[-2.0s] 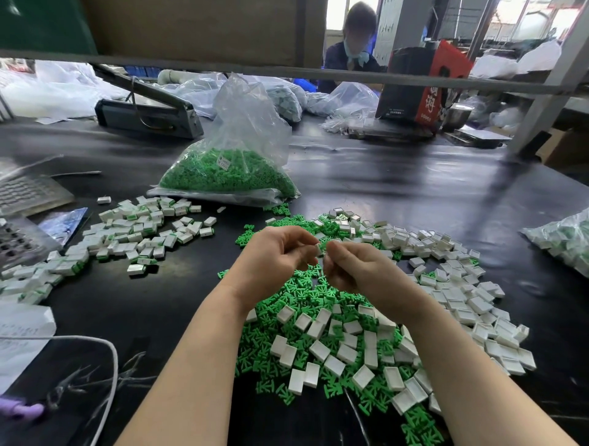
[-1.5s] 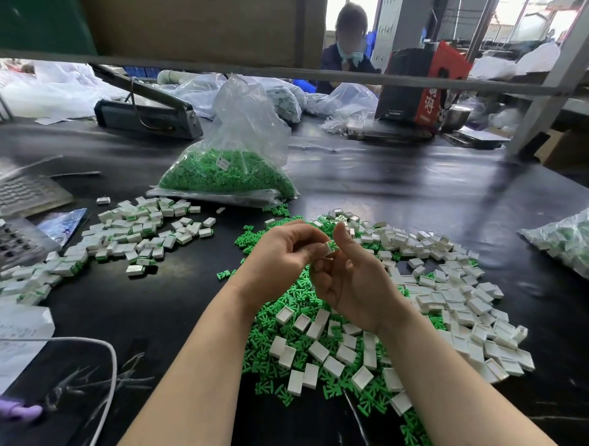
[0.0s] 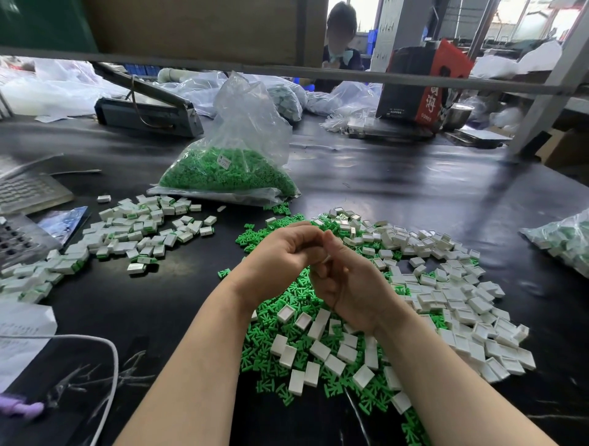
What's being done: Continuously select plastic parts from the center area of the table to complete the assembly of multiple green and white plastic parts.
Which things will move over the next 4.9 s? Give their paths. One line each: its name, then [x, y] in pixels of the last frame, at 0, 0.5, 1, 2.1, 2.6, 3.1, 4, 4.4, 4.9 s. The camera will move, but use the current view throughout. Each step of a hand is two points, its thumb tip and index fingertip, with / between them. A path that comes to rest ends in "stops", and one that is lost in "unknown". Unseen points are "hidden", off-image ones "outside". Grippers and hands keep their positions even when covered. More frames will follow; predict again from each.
small white plastic housing with green insert: [331, 247] [331, 244] [318, 249] hidden hidden hidden hidden hidden hidden
small white plastic housing: hidden hidden hidden hidden hidden [330, 242] [297, 218] [312, 230] [333, 242]
small green plastic clip: hidden hidden hidden hidden hidden hidden [324, 280] [335, 235] [340, 232]
left hand: [322, 252]/[333, 255] [326, 249]/[330, 252] [321, 250]/[316, 255] [172, 219]/[182, 216] [277, 227]/[286, 225] [327, 244]/[326, 236] [302, 221]/[303, 216] [312, 225]/[311, 224] [333, 238]/[329, 240]
right hand: [324, 232]/[315, 258] [333, 226]/[316, 263] [320, 249]/[319, 249] [398, 259]/[398, 252] [385, 255]/[391, 249] [335, 243]/[334, 233] [320, 277]/[323, 274] [336, 236]/[337, 225] [342, 224]/[344, 225]

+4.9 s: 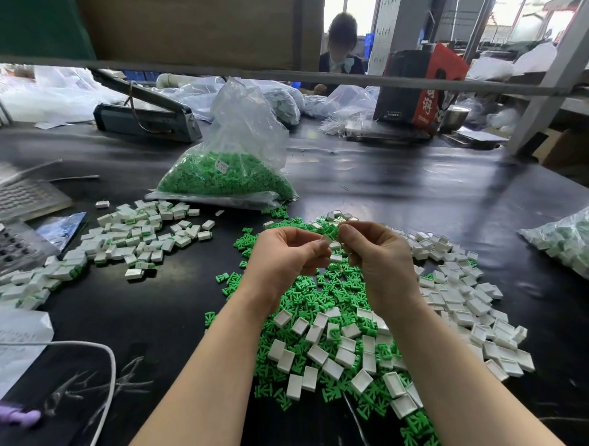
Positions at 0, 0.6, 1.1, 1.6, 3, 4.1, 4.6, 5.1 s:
small green plastic clip: [337, 235] [329, 238] [328, 247] [324, 259] [332, 238] hidden hidden hidden
left hand: [330, 241]/[326, 243] [327, 242]/[324, 244] [320, 248]/[325, 250] [319, 259]/[318, 272] [327, 237]/[333, 233] [327, 249]/[326, 256] stops
right hand: [339, 228]/[340, 228] [333, 233]/[335, 232] [330, 250]/[333, 271] [323, 263]/[329, 279] [336, 224]/[312, 243] [324, 235]/[298, 244] [323, 240]/[299, 244] [321, 241]/[295, 246]

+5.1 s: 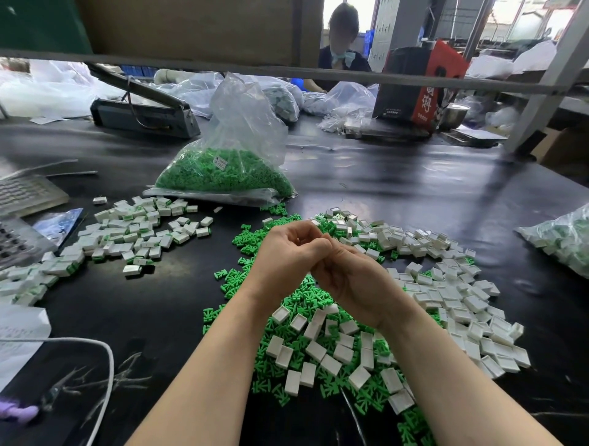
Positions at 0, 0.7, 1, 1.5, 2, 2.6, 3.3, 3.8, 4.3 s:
small white plastic housing: hidden hidden hidden hidden [329, 242] [316, 228] [300, 230] stops
left hand: [328, 247]/[329, 253] [194, 236]/[201, 232] [158, 234]/[165, 224] [252, 214]/[266, 212] [332, 250]/[333, 238] [319, 231]/[322, 228] [317, 241]/[310, 219] [311, 241]/[304, 231] [313, 239]/[308, 226]
right hand: [320, 237]/[294, 242] [357, 243]/[359, 254] [371, 258]/[368, 260] [364, 259]/[364, 255] [328, 244]/[333, 232] [320, 281]/[314, 269] [315, 280]/[311, 269] [315, 281]/[304, 272] [329, 252]/[322, 257]

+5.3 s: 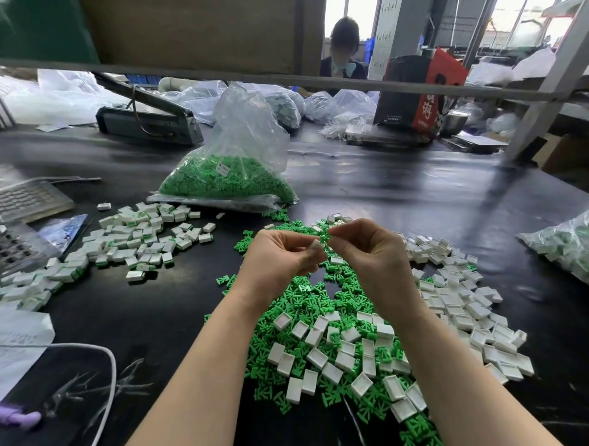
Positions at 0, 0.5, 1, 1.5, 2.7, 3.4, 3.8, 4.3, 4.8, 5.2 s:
small white plastic housing: [317, 243] [316, 242] [320, 246] hidden [329, 247] [329, 243] hidden hidden hidden [203, 234]
small green plastic clip: [326, 239] [326, 242] [326, 246] [324, 254] [332, 247] hidden hidden hidden hidden hidden
left hand: [325, 248]/[324, 245] [322, 249]/[325, 238] [320, 249]/[329, 242] [317, 251]/[321, 261] [325, 249]/[330, 248] [331, 245]/[332, 251] [329, 251]/[330, 255] [329, 253]/[330, 256] [325, 249]/[326, 256] [203, 229]/[211, 231]
right hand: [327, 243]/[327, 234] [328, 243]/[328, 237] [327, 249]/[327, 241] [326, 256]/[327, 273] [336, 241]/[321, 282] [332, 231]/[300, 247] [328, 235]/[299, 238] [327, 240]/[299, 242] [325, 232]/[295, 253] [355, 237]/[350, 249]

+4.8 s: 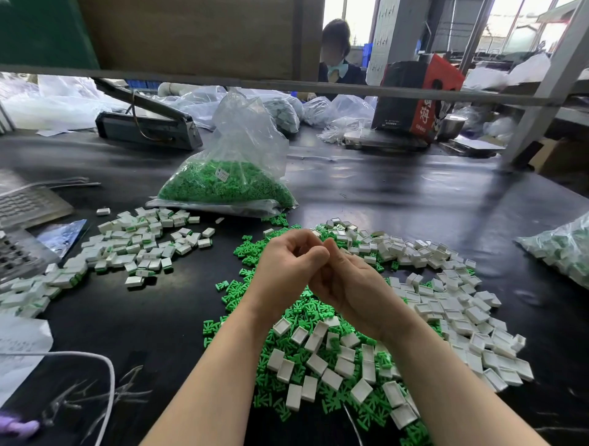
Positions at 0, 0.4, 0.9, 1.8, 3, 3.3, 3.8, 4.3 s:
small white plastic housing: hidden hidden hidden hidden [316, 298] [316, 298] [318, 274] [320, 249]
left hand: [324, 255]/[326, 262] [203, 235]/[211, 237] [166, 254]/[184, 239] [326, 264]/[324, 264] [309, 258]/[311, 261] [321, 266]/[323, 267] [324, 298]/[320, 295] [322, 257]/[314, 252]
right hand: [324, 238]/[295, 258] [354, 243]/[349, 255] [365, 268]/[374, 268] [323, 267]/[328, 267] [334, 261]/[329, 256] [325, 266]/[328, 264] [340, 258]/[332, 250] [341, 247]/[340, 240]

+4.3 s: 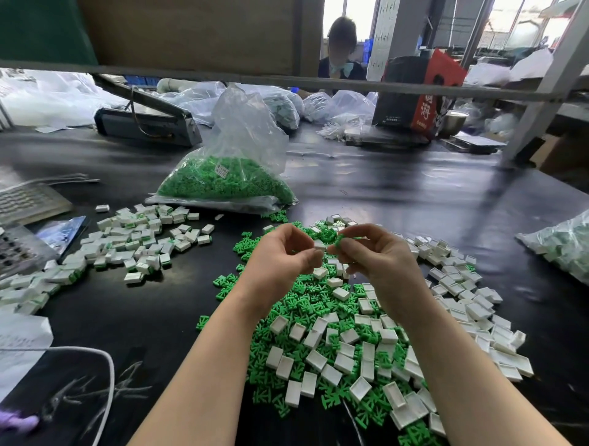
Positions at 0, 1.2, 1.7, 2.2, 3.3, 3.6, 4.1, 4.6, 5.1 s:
small white plastic housing: [319, 245] [322, 236] [325, 243] hidden [320, 269] [319, 269] [320, 266] [324, 258] [329, 250]
small green plastic clip: [337, 240] [332, 237] [329, 244] [324, 259] [321, 270] [320, 271] hidden hidden hidden
left hand: [322, 253]/[313, 248] [324, 241]/[329, 231] [324, 245]/[324, 242] [318, 262]/[318, 268] [320, 270]/[318, 283] [320, 273]/[318, 287] [321, 267]/[321, 274] [322, 250]/[328, 243] [325, 252]/[331, 243]
right hand: [340, 243]/[340, 236] [342, 240]/[338, 232] [333, 246]/[332, 247] [326, 261]/[330, 279] [320, 271]/[325, 286] [318, 276]/[327, 292] [315, 269]/[326, 289] [339, 229]/[306, 268] [335, 230]/[319, 262]

